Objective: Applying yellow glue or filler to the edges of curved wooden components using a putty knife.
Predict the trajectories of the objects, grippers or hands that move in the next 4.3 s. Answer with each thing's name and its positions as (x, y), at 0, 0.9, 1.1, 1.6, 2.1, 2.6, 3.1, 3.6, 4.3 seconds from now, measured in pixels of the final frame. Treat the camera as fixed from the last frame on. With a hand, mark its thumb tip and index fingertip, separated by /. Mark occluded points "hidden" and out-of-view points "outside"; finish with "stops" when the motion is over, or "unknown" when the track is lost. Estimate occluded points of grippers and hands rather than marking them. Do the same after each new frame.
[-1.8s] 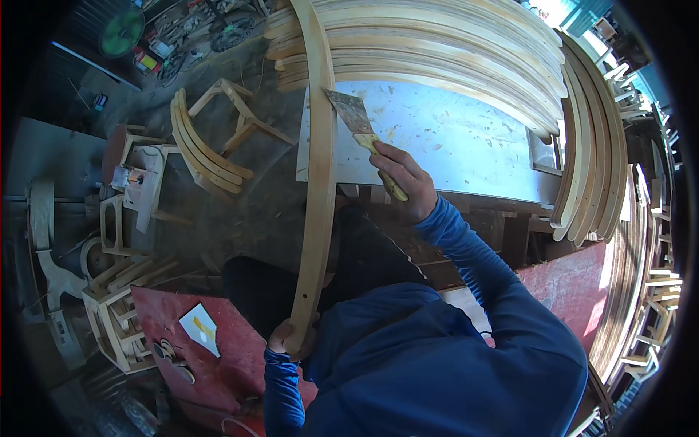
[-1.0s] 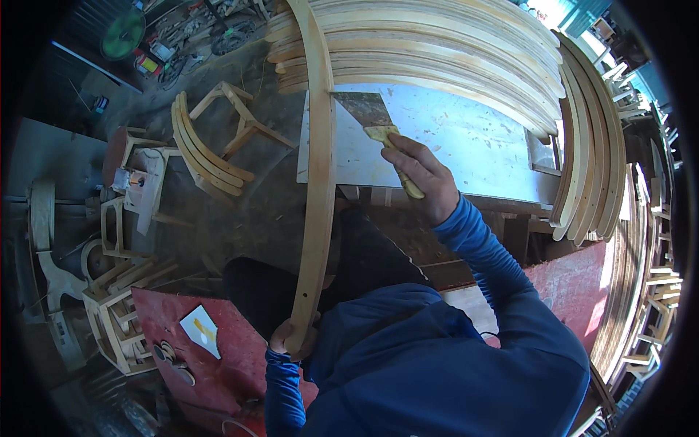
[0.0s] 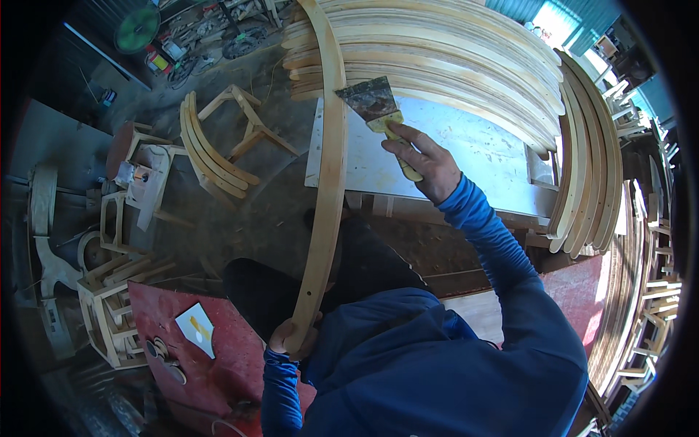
yellow-handled putty knife: (387, 122) (405, 123) (390, 115) (376, 140) (378, 140) (387, 132) (397, 130) (388, 126) (384, 109)
right hand: (406, 161)/(389, 144) (426, 167)/(408, 149) (423, 154)/(399, 141) (391, 176)/(382, 156) (391, 178)/(381, 158) (402, 170)/(392, 149) (412, 157)/(407, 139) (414, 154)/(398, 139) (407, 136)/(395, 117)

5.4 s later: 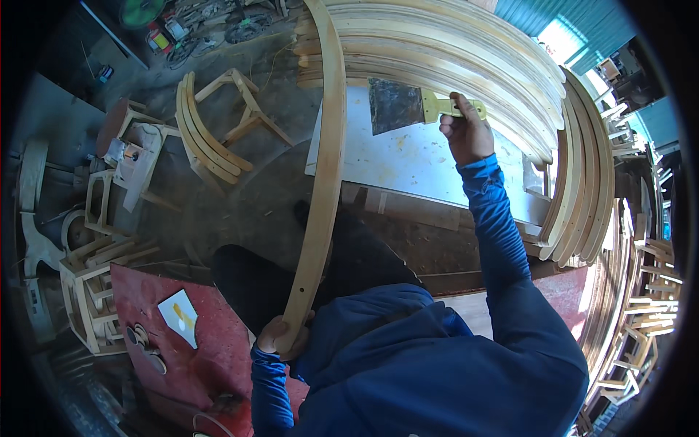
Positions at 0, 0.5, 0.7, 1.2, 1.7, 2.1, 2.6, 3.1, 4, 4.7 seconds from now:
yellow-handled putty knife: (426, 106) (390, 91) (397, 83) (388, 110) (379, 91) (391, 85) (395, 130) (378, 125) (427, 177) (421, 210)
curved wooden slat: (330, 164) (326, 166) (324, 162) (321, 161) (322, 159) (322, 158) (324, 164) (336, 166) (205, 189) (208, 123)
left hand: (282, 323)/(313, 313) (279, 329)/(311, 319) (276, 328)/(308, 318) (274, 326)/(306, 317) (275, 325)/(306, 318) (275, 325)/(307, 318) (278, 324)/(310, 315) (290, 325)/(316, 314) (278, 288)/(279, 287) (257, 155)/(248, 166)
right hand: (464, 99)/(450, 96) (420, 73)/(412, 74) (431, 71)/(421, 71) (421, 96)/(407, 95) (409, 83)/(398, 84) (420, 85)/(411, 84) (432, 138)/(425, 125) (399, 149)/(389, 135) (420, 171)/(419, 169) (408, 212)/(422, 209)

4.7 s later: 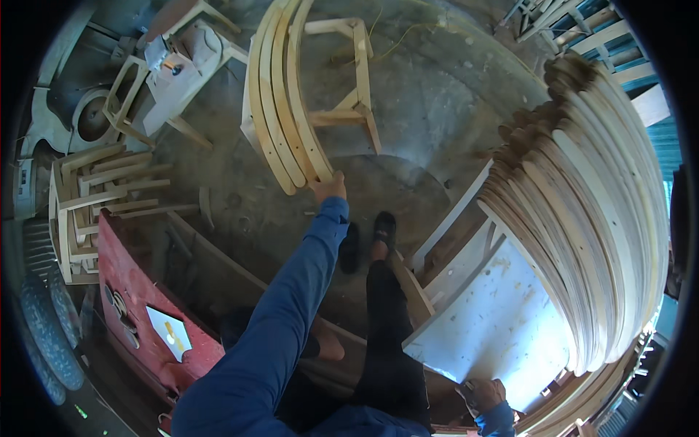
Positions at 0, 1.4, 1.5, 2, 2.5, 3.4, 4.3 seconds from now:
yellow-handled putty knife: (467, 393) (466, 381) (463, 376) hidden hidden (461, 350) (486, 347)
curved wooden slat: hidden hidden hidden (623, 314) (630, 292) outside (166, 401)
left hand: (339, 172)/(319, 175) (461, 238)/(453, 207) (485, 231)/(482, 197) (593, 261)/(618, 247) (603, 223)/(624, 214) outside (220, 430)/(218, 422)
right hand: (458, 389)/(469, 390) (453, 388)/(461, 386) (453, 382)/(461, 377) (456, 375)/(461, 376) (453, 367)/(454, 367) (461, 365)/(464, 361) (480, 349)/(492, 347)

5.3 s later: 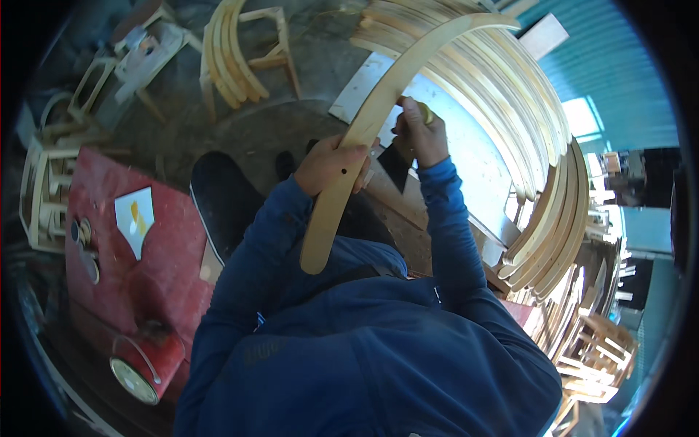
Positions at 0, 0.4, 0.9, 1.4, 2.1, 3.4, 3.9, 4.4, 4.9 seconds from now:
yellow-handled putty knife: (404, 144) (395, 137) (414, 134) (452, 156) (478, 143) (449, 165) (434, 155) (430, 145) (429, 140)
curved wooden slat: (377, 109) (383, 98) (361, 109) (358, 119) (459, 52) (381, 107) (373, 120) (395, 87) (399, 80)
left hand: (365, 147)/(379, 145) (352, 154)/(364, 157) (303, 167)/(333, 175) (306, 169)/(339, 179) (431, 92)/(489, 140) (332, 185)/(329, 179) (330, 186)/(333, 186) (329, 193)/(326, 181) (329, 190)/(325, 179)
right hand: (410, 101)/(396, 105) (387, 94)/(388, 99) (429, 92)/(416, 96) (495, 152)/(469, 153) (501, 145)/(489, 142) (471, 171)/(464, 167) (459, 157)/(452, 153) (444, 149)/(444, 144) (444, 143)/(442, 137)

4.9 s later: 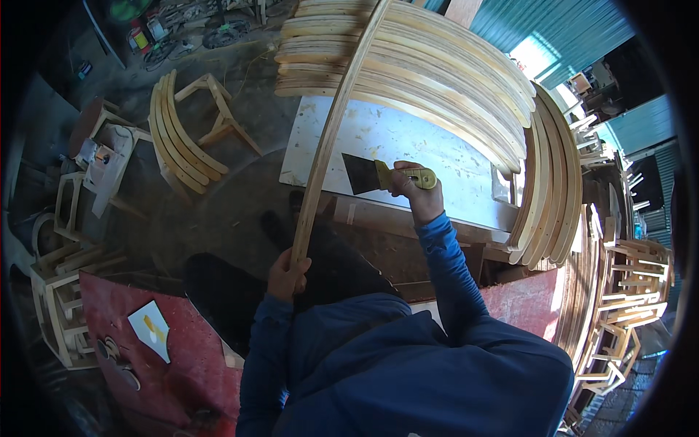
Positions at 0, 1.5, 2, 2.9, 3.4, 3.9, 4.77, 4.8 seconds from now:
yellow-handled putty knife: (382, 176) (358, 167) (347, 169) (338, 174) (190, 231) (151, 331) (140, 320) (140, 317)
curved wooden slat: (333, 120) (301, 171) (296, 176) (293, 185) (279, 231) (250, 249) (245, 244) (246, 243)
left hand: (307, 260)/(302, 248) (266, 332)/(259, 316) (268, 333)/(259, 317) (271, 329)/(259, 313) (265, 313)/(267, 302) (264, 317)/(257, 303) stops
right hand: (398, 174)/(396, 166) (371, 206)/(363, 188) (361, 206)/(352, 190) (359, 202)/(344, 189) (211, 235)/(194, 232) (154, 329)/(147, 331) (135, 313)/(132, 313) (133, 307)/(130, 305)

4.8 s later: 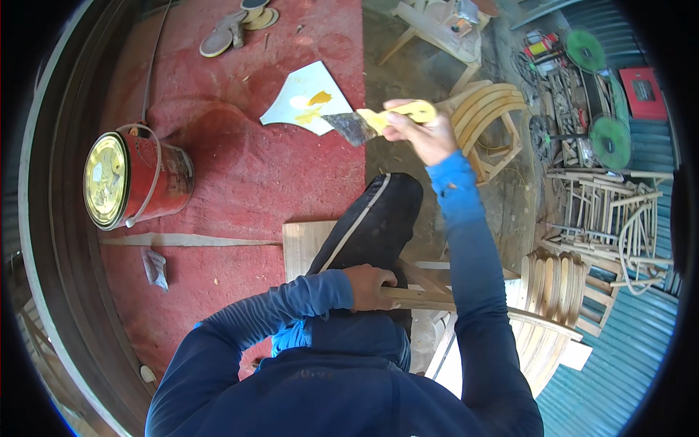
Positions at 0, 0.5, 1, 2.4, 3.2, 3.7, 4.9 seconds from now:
yellow-handled putty knife: (371, 121) (529, 333) (502, 353) (497, 353) (497, 342) (492, 345) (511, 346)
left hand: (397, 305)/(392, 285) (384, 300)/(379, 284) (375, 289)/(374, 279) (373, 287)/(373, 276) (375, 289)/(373, 276) (377, 293)/(373, 277) (371, 302)/(376, 277)
right hand: (393, 118)/(388, 108) (542, 357)/(547, 343) (506, 369)/(508, 362) (485, 364)/(495, 360) (479, 353)/(490, 347) (472, 359)/(486, 351) (504, 355)/(511, 350)

